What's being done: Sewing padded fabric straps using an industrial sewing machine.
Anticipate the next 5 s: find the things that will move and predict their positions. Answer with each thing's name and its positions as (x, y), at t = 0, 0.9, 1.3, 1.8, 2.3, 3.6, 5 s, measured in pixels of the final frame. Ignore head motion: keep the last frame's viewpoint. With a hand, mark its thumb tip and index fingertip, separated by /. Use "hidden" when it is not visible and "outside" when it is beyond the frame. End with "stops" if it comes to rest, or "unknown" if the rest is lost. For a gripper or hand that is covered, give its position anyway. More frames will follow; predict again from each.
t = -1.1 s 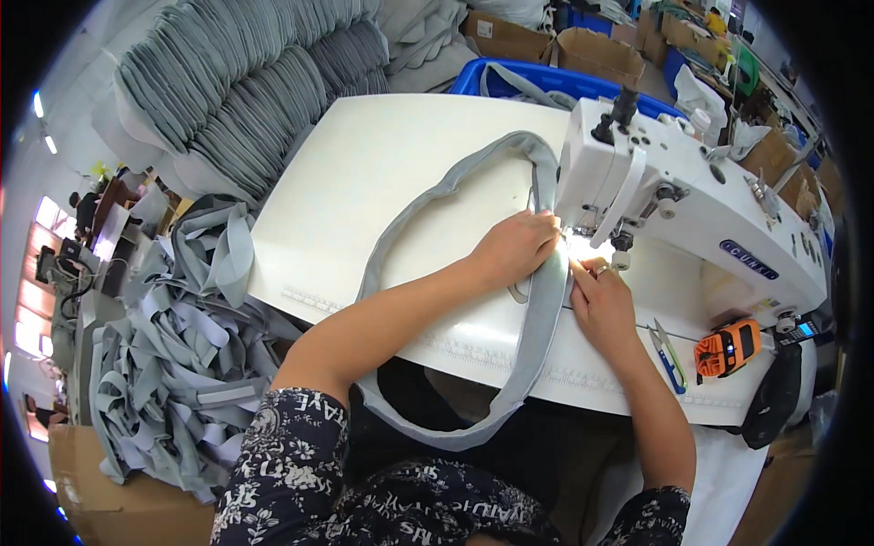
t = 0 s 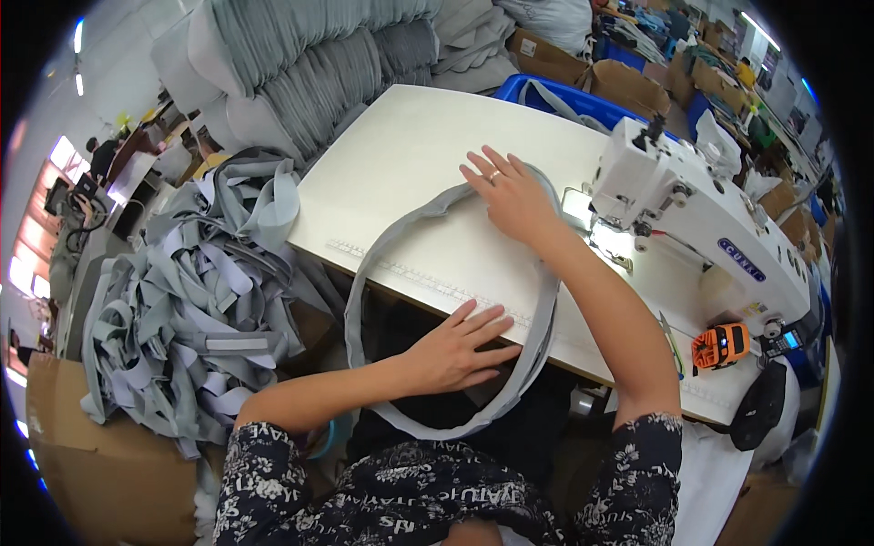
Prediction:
grey padded fabric strap loop: (546, 293) (501, 320) (508, 340) (504, 327) (538, 297) (566, 288) (565, 293)
left hand: (489, 376)/(517, 348) (520, 282)/(519, 275) (519, 331)/(531, 300) (520, 311)/(529, 292) (555, 251)/(564, 232) (569, 257)/(579, 247) (576, 259)/(578, 251)
right hand: (492, 194)/(472, 173) (497, 356)/(477, 361) (493, 383)/(484, 384) (521, 365)/(520, 341) (564, 320)/(561, 302) (593, 262)/(592, 254) (597, 277)/(596, 264)

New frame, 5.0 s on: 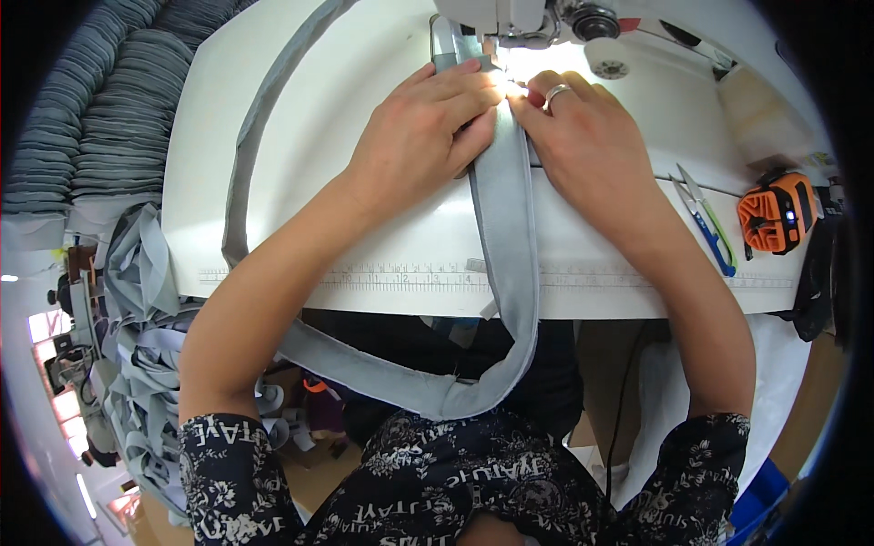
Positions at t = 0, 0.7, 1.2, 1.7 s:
grey padded fabric strap loop: (503, 177) (503, 165) (503, 162) (512, 162)
left hand: (494, 119)/(494, 102) (486, 96)/(489, 80) stops

